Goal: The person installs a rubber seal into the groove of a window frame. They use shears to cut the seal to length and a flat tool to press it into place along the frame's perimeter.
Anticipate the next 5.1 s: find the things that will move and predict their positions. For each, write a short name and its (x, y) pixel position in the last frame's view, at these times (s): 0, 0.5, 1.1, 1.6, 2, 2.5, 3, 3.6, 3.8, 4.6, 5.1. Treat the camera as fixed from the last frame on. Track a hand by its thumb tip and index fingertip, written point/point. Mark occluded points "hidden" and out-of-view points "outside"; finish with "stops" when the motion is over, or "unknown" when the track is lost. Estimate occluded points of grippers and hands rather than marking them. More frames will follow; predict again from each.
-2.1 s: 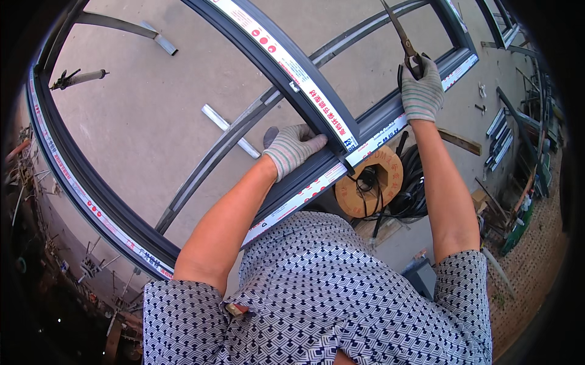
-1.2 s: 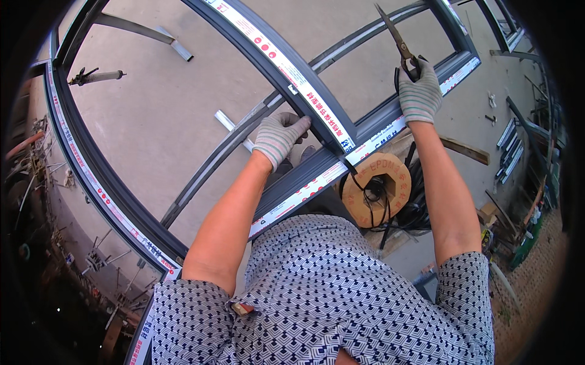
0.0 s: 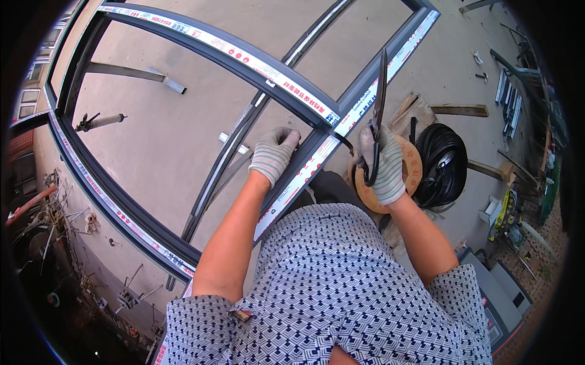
large metal shears with black handles: (378, 123) (307, 177) (300, 180) (334, 183) (346, 183) (358, 176) (364, 163) (358, 148) (354, 141) (344, 137) (347, 138)
black rubber seal strip: (340, 139) (340, 139) (340, 139) (329, 130) (334, 133) (337, 132) (320, 153) (301, 159) (298, 159) stops
left hand: (295, 133)/(294, 137) (276, 121)/(279, 126) (283, 129)/(288, 134) (315, 136)/(316, 146) (318, 125)/(320, 136) (318, 123)/(315, 134) (305, 131)/(305, 137) (297, 136)/(300, 143) stops
right hand: (364, 130)/(360, 134) (296, 174)/(291, 201) (290, 170)/(280, 198) (330, 185)/(318, 205) (341, 187)/(329, 204) (352, 178)/(341, 196) (359, 174)/(358, 183) (359, 155)/(385, 172) (353, 147)/(386, 165) (336, 143)/(374, 153) (338, 144)/(371, 153)

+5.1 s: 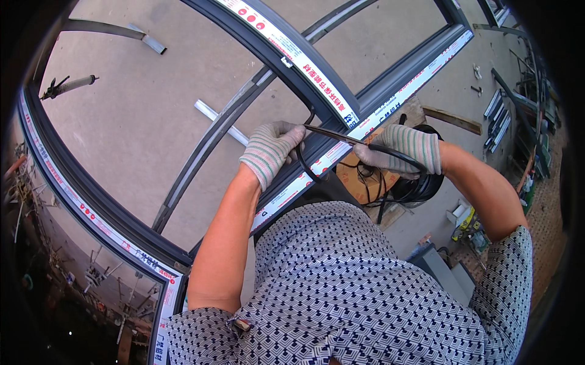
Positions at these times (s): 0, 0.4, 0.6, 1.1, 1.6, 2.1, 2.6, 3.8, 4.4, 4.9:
large metal shears with black handles: (364, 144) (360, 137) (347, 142) (405, 112) (393, 46) (392, 47) (390, 46) (394, 48) (398, 49) (388, 63)
black rubber seal strip: (303, 162) (303, 161) (322, 153) (381, 102) (369, 76) (366, 75) (363, 75) (367, 79) (373, 80) (369, 56)
left hand: (304, 126)/(302, 137) (300, 124)/(299, 134) (312, 119)/(312, 127) (314, 113)/(301, 119) (316, 110)/(301, 118) (310, 105)/(300, 117) (312, 111)/(303, 121) (298, 95)/(296, 103) (324, 126)/(313, 129) (308, 122)/(301, 121)
right hand: (355, 150)/(386, 165) (361, 160)/(372, 160) (337, 164)/(342, 158) (379, 127)/(384, 122) (383, 62)/(400, 57) (382, 65)/(399, 58) (381, 64)/(398, 57) (381, 65)/(399, 58) (383, 67)/(404, 60) (370, 79)/(379, 72)

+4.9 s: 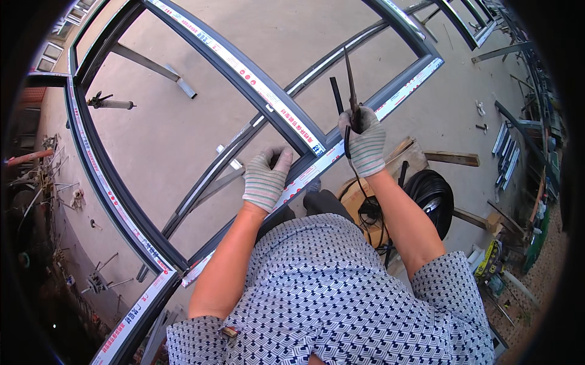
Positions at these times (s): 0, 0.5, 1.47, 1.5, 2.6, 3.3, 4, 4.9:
large metal shears with black handles: (354, 102) (304, 157) (360, 85) (358, 86) (351, 91) stops
black rubber seal strip: (338, 99) (282, 147) (287, 204) (287, 205) (276, 208) (274, 206) (277, 202) (279, 195)
left hand: (289, 151)/(287, 153) (289, 158)/(290, 152) (300, 157)/(296, 158) (300, 157)/(297, 158) (299, 164)/(290, 166) (303, 161)/(295, 167) (309, 157)/(299, 164) (298, 142)/(294, 153)
right hand: (340, 117)/(348, 111) (297, 169)/(300, 160) (351, 95)/(362, 92) (350, 96)/(363, 92) (347, 102)/(362, 92) stops

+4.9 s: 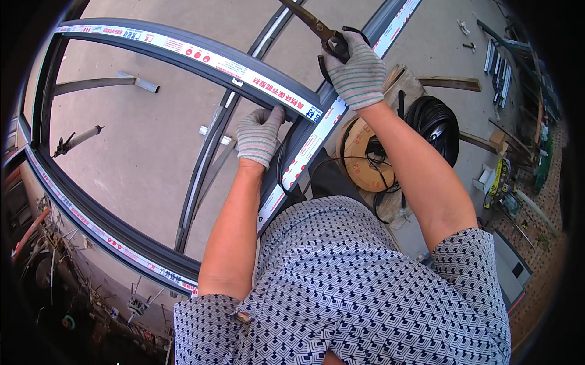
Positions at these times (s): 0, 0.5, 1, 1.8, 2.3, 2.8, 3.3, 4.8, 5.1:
black rubber seal strip: (279, 173) (281, 179) (285, 178) (289, 176) (292, 176) (292, 175) (288, 179) (275, 184) (271, 190)
left hand: (282, 107)/(282, 121) (302, 125)/(293, 131) (301, 120)/(291, 130) (295, 130)/(285, 133) (289, 137)/(283, 140) (287, 144)/(281, 144) (280, 154)/(276, 152) (271, 162)/(264, 161) (262, 165)/(256, 162)

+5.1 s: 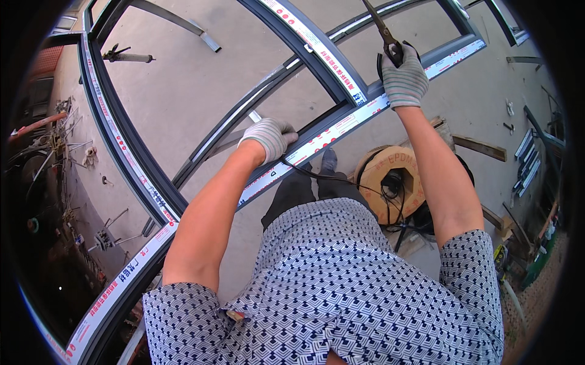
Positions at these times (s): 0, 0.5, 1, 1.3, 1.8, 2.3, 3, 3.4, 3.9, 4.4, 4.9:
black rubber seal strip: (291, 165) (281, 170) (274, 172) (272, 172) (274, 176) (266, 180) (254, 188) (253, 191) (250, 191) (246, 200) (245, 207)
left hand: (293, 138)/(287, 135) (286, 143)/(281, 139) (277, 146)/(271, 140) (272, 151)/(269, 148) (276, 156)/(271, 152) (270, 160)/(266, 155) (258, 170)/(254, 166) (253, 175)/(252, 169) (252, 174)/(249, 171) (245, 178)/(242, 175) (238, 165)/(231, 163)

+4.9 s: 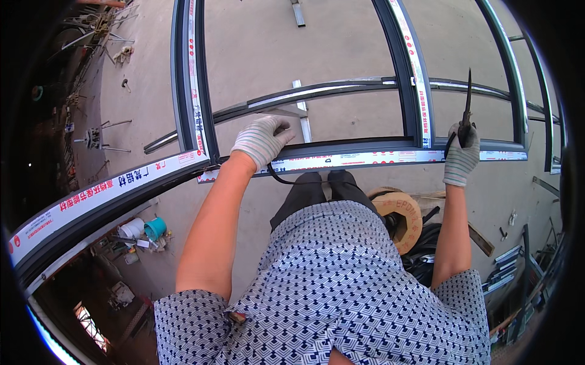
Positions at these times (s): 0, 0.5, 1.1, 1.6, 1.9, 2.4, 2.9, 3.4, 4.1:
large metal shears with black handles: (466, 119) (283, 187) (260, 201) (264, 198) (239, 193) (239, 187) (242, 185) (229, 193) (228, 186)
black rubber seal strip: (276, 177) (269, 163) (280, 168) (269, 168) (252, 167) (253, 165) (253, 165) (247, 169) (241, 166)
left hand: (293, 135)/(285, 130) (290, 173)/(302, 164) (278, 200)/(283, 195) (282, 187)/(286, 190) (255, 179)/(261, 186) (257, 176)/(263, 185) (256, 176)/(256, 187) (246, 185)/(249, 187) (240, 175)/(237, 179)
right hand: (454, 126)/(460, 123) (312, 194)/(308, 175) (287, 143)/(292, 141) (286, 148)/(290, 145) (283, 146)/(291, 147) (277, 147)/(286, 149) (271, 150)/(282, 149) (272, 149)/(280, 148) (259, 151)/(269, 150)

